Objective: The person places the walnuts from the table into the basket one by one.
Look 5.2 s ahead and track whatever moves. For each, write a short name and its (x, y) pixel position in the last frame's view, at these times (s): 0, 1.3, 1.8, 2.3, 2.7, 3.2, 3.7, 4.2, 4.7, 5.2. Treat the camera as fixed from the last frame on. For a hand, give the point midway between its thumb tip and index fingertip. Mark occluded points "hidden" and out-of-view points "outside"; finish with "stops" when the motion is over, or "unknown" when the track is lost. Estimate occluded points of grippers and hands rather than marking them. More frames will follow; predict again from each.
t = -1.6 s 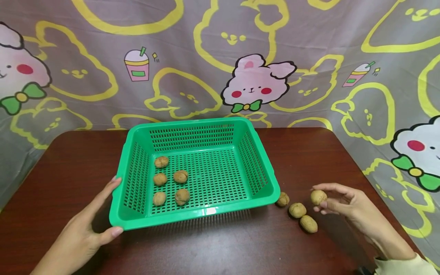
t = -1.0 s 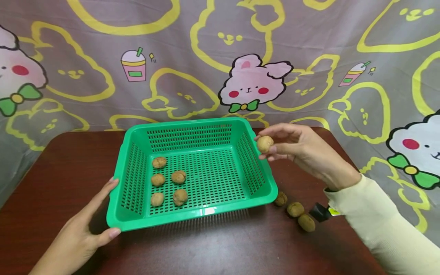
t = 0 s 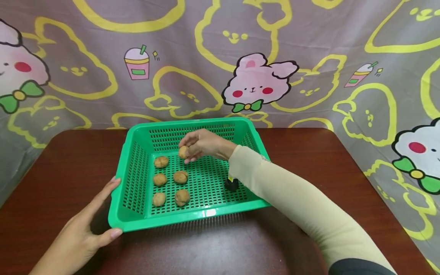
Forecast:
oval tan walnut: (310, 226) (310, 226) (310, 226) (310, 226) (310, 226) (309, 226) (312, 220) (311, 194) (267, 159) (218, 148)
right hand: (181, 150) (182, 149) (224, 135) (305, 169) (324, 205) (314, 217) (311, 215) (310, 190) (265, 157) (216, 148)

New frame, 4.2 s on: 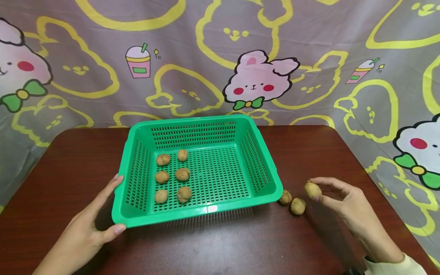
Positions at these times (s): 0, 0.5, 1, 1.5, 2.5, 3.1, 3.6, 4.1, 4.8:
oval tan walnut: (313, 191) (268, 156) (220, 145) (202, 159) (205, 186) stops
right hand: (311, 187) (266, 154) (218, 145) (199, 160) (203, 188) (204, 187) (242, 159) (307, 181) (311, 205)

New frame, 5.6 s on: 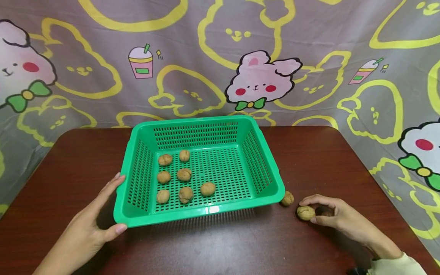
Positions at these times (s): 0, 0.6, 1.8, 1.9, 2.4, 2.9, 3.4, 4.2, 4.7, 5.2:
tan walnut with dark seam: (306, 213) (311, 205) (251, 136) (240, 133) (201, 140) (198, 159) (204, 167) stops
right hand: (305, 212) (310, 203) (251, 134) (240, 131) (199, 139) (197, 158) (202, 167) (204, 162) (244, 143) (308, 167)

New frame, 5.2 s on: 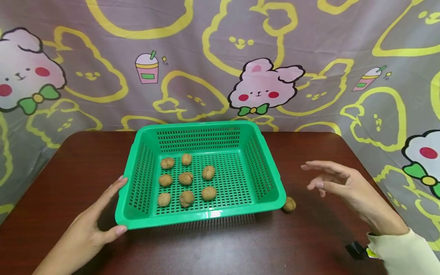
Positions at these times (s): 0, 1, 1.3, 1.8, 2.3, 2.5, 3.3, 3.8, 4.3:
darker brown walnut: (289, 205) (289, 205) (289, 204) (289, 203) (297, 180) (293, 169) (219, 132) (205, 142) (207, 156)
right hand: (310, 172) (294, 201) (290, 203) (290, 204) (299, 180) (295, 167) (220, 130) (204, 141) (206, 155)

